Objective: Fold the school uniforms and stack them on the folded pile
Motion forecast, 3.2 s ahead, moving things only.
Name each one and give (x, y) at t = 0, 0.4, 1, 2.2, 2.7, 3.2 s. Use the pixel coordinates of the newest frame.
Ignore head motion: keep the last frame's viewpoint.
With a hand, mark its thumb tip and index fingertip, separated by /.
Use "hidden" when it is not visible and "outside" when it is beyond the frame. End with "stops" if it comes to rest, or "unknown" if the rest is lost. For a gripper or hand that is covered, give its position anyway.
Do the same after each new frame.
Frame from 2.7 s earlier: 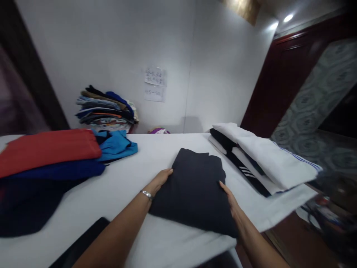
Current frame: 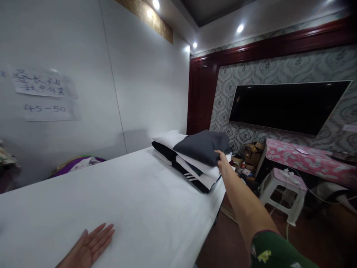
dark gray folded garment: hidden hidden (201, 151) (193, 154) (164, 161) (164, 161)
left hand: (90, 226)/(99, 219) (92, 226)/(101, 219) (95, 234)/(106, 224) (98, 235)/(108, 229) (102, 239)/(107, 236) (116, 232)/(116, 237)

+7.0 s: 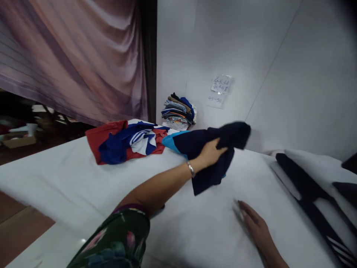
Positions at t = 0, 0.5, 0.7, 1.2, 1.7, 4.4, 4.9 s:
navy and light blue jacket: (205, 149) (237, 195) (241, 201) (242, 212) (232, 202) (214, 203) (189, 200)
left hand: (227, 149)/(227, 142) outside/(278, 246) (270, 252)/(275, 252) (212, 166)/(203, 154) unknown
right hand: (243, 212)/(241, 202) (258, 222)/(250, 211) (257, 217)/(252, 208) (272, 231)/(267, 228) (266, 221)/(253, 225) outside/(267, 250) (283, 240)/(272, 229)

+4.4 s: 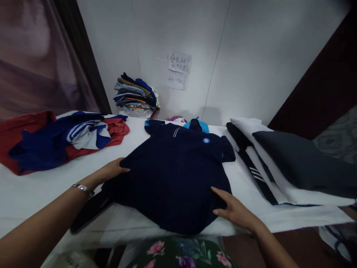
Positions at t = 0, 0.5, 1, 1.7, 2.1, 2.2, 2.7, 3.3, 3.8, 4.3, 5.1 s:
navy and light blue jacket: (174, 173) (153, 179) (158, 171) (166, 174) (165, 180) (166, 180) (166, 174) (167, 169) (168, 165) (165, 173) (160, 173)
left hand: (130, 168)/(128, 161) (111, 140)/(100, 141) (187, 232)/(193, 209) (186, 227)/(187, 227) (148, 154)/(148, 154) (136, 152)/(134, 150) (140, 133)/(138, 134) unknown
right hand: (218, 206)/(212, 189) (217, 177)/(212, 174) (226, 150)/(229, 154) (226, 158)/(224, 154) (196, 167)/(197, 158) (198, 169)/(200, 161) (192, 164)/(193, 155) (191, 166)/(192, 158) (190, 165)/(192, 158) unknown

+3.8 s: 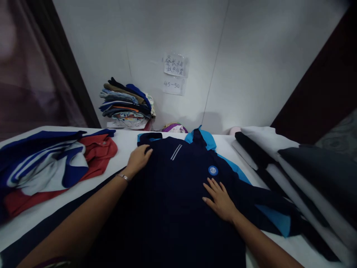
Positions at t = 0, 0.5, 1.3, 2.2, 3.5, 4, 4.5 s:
navy and light blue jacket: (173, 197) (170, 212) (164, 220) (159, 229) (141, 214) (146, 209) (147, 206)
left hand: (150, 150)/(148, 146) (162, 168)/(159, 160) outside outside/(172, 261) (118, 265)/(114, 254) unknown

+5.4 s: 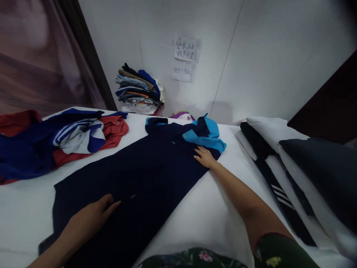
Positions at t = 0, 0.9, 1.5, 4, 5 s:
navy and light blue jacket: (148, 177) (148, 177) (157, 170) (143, 175) (143, 175)
left hand: (119, 200)/(113, 209) (120, 188)/(121, 186) (182, 134)/(184, 131) (121, 208)/(123, 202) (144, 213)/(147, 193)
right hand: (195, 155)/(194, 149) (192, 166)/(191, 158) (200, 157)/(200, 151) (217, 143)/(216, 144) (222, 145)/(226, 143)

